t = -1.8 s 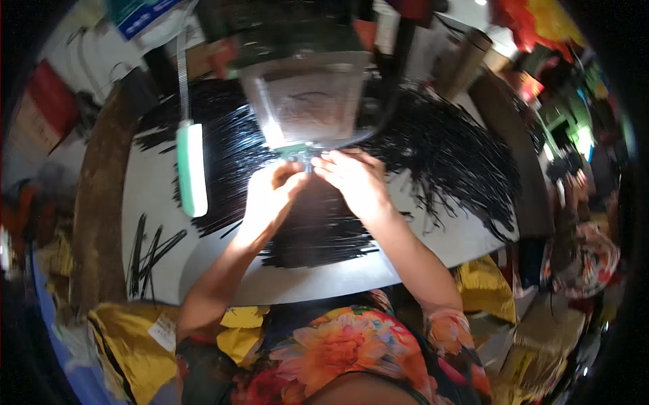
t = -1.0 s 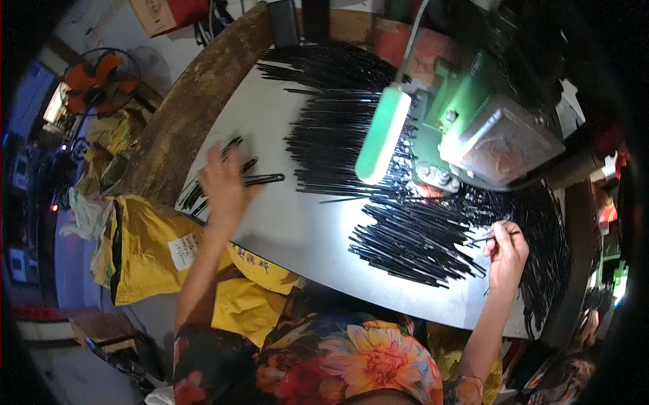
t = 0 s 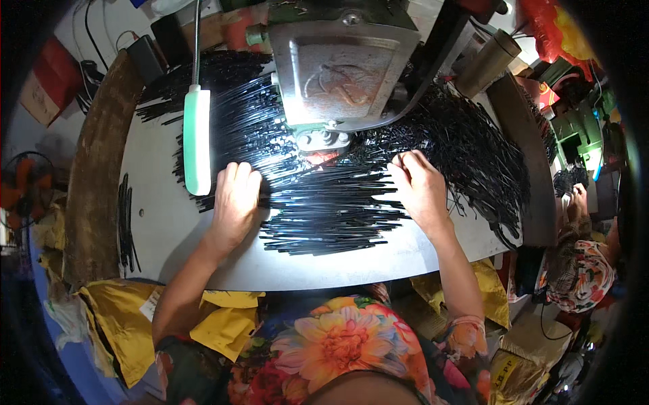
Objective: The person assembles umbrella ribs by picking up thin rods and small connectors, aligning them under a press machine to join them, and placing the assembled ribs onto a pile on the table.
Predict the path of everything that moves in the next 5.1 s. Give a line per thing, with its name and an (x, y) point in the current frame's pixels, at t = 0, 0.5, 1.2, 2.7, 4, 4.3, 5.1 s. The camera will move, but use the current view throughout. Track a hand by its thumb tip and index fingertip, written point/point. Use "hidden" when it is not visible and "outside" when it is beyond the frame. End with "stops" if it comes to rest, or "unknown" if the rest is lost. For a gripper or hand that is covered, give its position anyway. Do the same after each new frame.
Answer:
black folding umbrella rib: (248, 170) (262, 164) (290, 149) (307, 191) (320, 140) (321, 139) (326, 139)
short black rib strut: (402, 174) (366, 172) (349, 173) (326, 174) hidden hidden hidden
left hand: (253, 191)/(257, 182) (255, 177)/(260, 167) (294, 153)/(299, 139) (310, 194)/(306, 207) (295, 130)/(305, 136) (297, 131)/(309, 137) (289, 129)/(299, 134)
right hand: (395, 167)/(398, 166) (353, 162)/(361, 172) (340, 141)/(341, 160) (334, 160)/(328, 164) (370, 128)/(359, 132) (370, 130)/(359, 134) (368, 140)/(361, 145)

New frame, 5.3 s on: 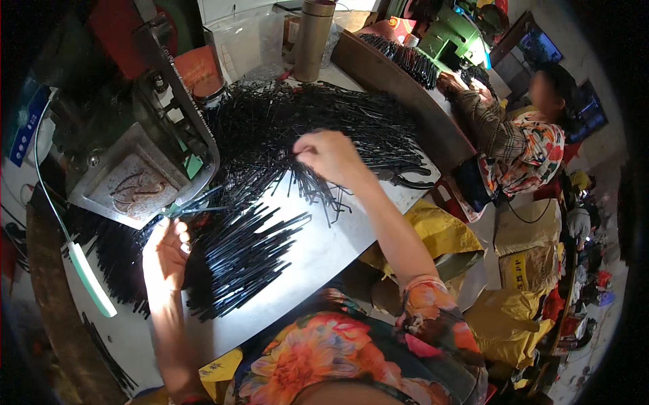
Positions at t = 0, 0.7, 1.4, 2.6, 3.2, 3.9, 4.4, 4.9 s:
black folding umbrella rib: (193, 206) (186, 270) (185, 276) (189, 275) (189, 270) (194, 267) (161, 300) (116, 347)
thin black hooked wire: (307, 170) (272, 180) (244, 235) (231, 250) (220, 253) (214, 266) (180, 312) hidden
left hand: (163, 220)/(173, 221) (183, 236)/(185, 233) (189, 239)/(190, 238) (193, 240)/(196, 242) (191, 233)/(194, 233) (181, 235)/(184, 236) (155, 271)/(157, 275) (112, 329)/(105, 321)
right hand: (301, 159)/(300, 152) (268, 184)/(253, 176) (199, 205)/(206, 215) (199, 215)/(200, 221) (191, 213)/(198, 223) (280, 225)/(279, 204) (315, 208)/(308, 179) (259, 189)/(250, 174)

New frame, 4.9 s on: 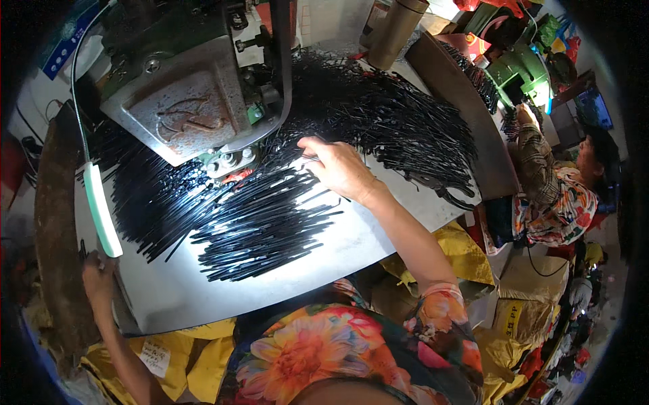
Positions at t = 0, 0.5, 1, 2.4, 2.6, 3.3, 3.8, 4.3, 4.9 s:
short black rib strut: hidden (246, 190) (241, 194) (217, 170) (218, 168) (218, 168) (220, 167) (241, 182) (277, 165)
short thin black wire: hidden (319, 150) (281, 163) (241, 158) (239, 159) (238, 159) (238, 158) hidden hidden
left hand: (110, 264)/(105, 254) (246, 202)/(245, 198) (235, 202)/(236, 195) (210, 181)/(212, 171) (210, 181)/(212, 172) (213, 178)/(215, 168) (212, 179)/(214, 169) (250, 211)/(240, 196) (182, 221)/(186, 209)
right hand: (309, 161)/(304, 143) (319, 152)/(320, 148) (286, 165)/(286, 167) (248, 169)/(249, 174) (248, 170)/(252, 174) (246, 167)/(252, 174) (246, 167)/(249, 174) (241, 168)/(240, 176) (280, 145)/(277, 150)

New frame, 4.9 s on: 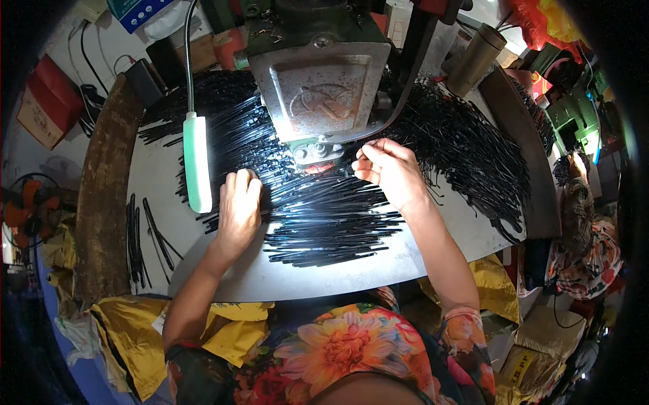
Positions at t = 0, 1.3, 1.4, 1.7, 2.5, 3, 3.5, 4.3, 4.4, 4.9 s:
short black rib strut: (360, 164) (360, 144) (360, 144) (360, 144) (334, 168) (325, 181) (333, 182) (334, 184) (333, 185) (335, 192)
black folding umbrella rib: (243, 177) (296, 161) (296, 160) (298, 160) (283, 192) (306, 202) (307, 205) (314, 200) (313, 204) (318, 210)
left hand: (253, 197)/(260, 186) (295, 170)/(297, 154) (295, 170)/(298, 154) (296, 170)/(299, 154) (287, 193)/(287, 201) (311, 207)/(308, 218) (313, 205)/(314, 216) (316, 208)/(306, 214) (319, 209)/(308, 217) (321, 213)/(315, 228)
right hand: (366, 146)/(363, 150) (355, 144)/(350, 141) (354, 144)/(349, 141) (352, 144)/(348, 141) (335, 178)/(339, 179) (336, 165)/(328, 169) (348, 172)/(337, 174) (349, 169)/(339, 173) (350, 168)/(339, 173) (351, 179)/(345, 185)

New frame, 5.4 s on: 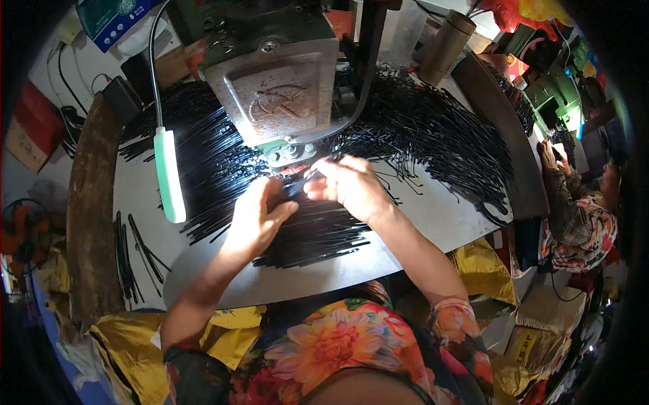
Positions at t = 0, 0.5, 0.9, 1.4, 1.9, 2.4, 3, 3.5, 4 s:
black folding umbrella rib: (291, 187) (292, 156) (291, 153) (293, 154) (309, 149) (279, 200) (270, 215) stops
thin black hooked wire: hidden hidden hidden hidden hidden (373, 168) (350, 202) (345, 198) (343, 197)
left hand: (291, 206)/(279, 189) (265, 152)/(278, 161) (267, 149)/(277, 154) (269, 152)/(281, 156) (259, 148)/(267, 152) (257, 168)/(259, 167) (280, 183)/(282, 183) (280, 183)/(280, 177) (283, 180)/(282, 175)
right hand: (325, 161)/(318, 166) (335, 136)/(322, 138) (336, 134)/(325, 138) (338, 136)/(327, 142) (357, 155)/(355, 153) (379, 168)/(378, 162) (309, 163)/(307, 162) (306, 153)/(309, 168) (306, 153)/(310, 165)

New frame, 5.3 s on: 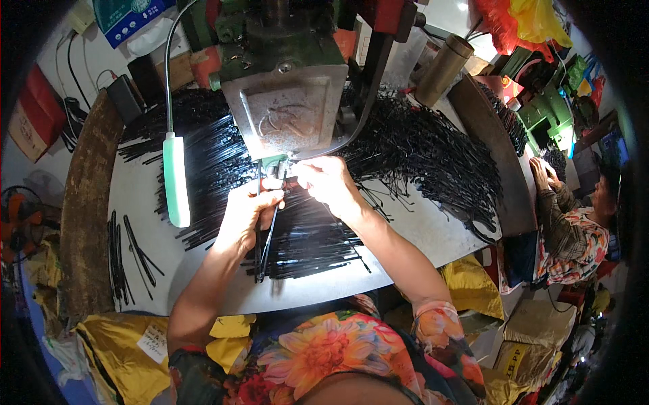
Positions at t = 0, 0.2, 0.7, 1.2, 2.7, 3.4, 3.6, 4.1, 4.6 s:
black folding umbrella rib: (265, 223) (264, 224) (266, 223) (261, 223) (215, 222) (138, 258) stops
short black rib strut: hidden hidden hidden hidden hidden (277, 194) (286, 197) (281, 188) (274, 172)
short thin black wire: hidden hidden hidden hidden (392, 193) (377, 176) (367, 187) (304, 178) (304, 171)
left hand: (279, 194)/(279, 189) (280, 194)/(279, 190) (282, 194)/(281, 188) (277, 198)/(276, 199) (223, 205)/(222, 206) (282, 208)/(279, 204) (280, 208)/(278, 205) (271, 200)/(271, 194) (262, 190)/(264, 176)
right hand: (300, 170)/(298, 180) (301, 169)/(300, 179) (300, 167)/(299, 178) (304, 176)/(299, 181) (376, 168)/(374, 170) (380, 183)/(382, 183) (371, 182)/(371, 181) (311, 181)/(309, 186) (313, 178)/(314, 184)

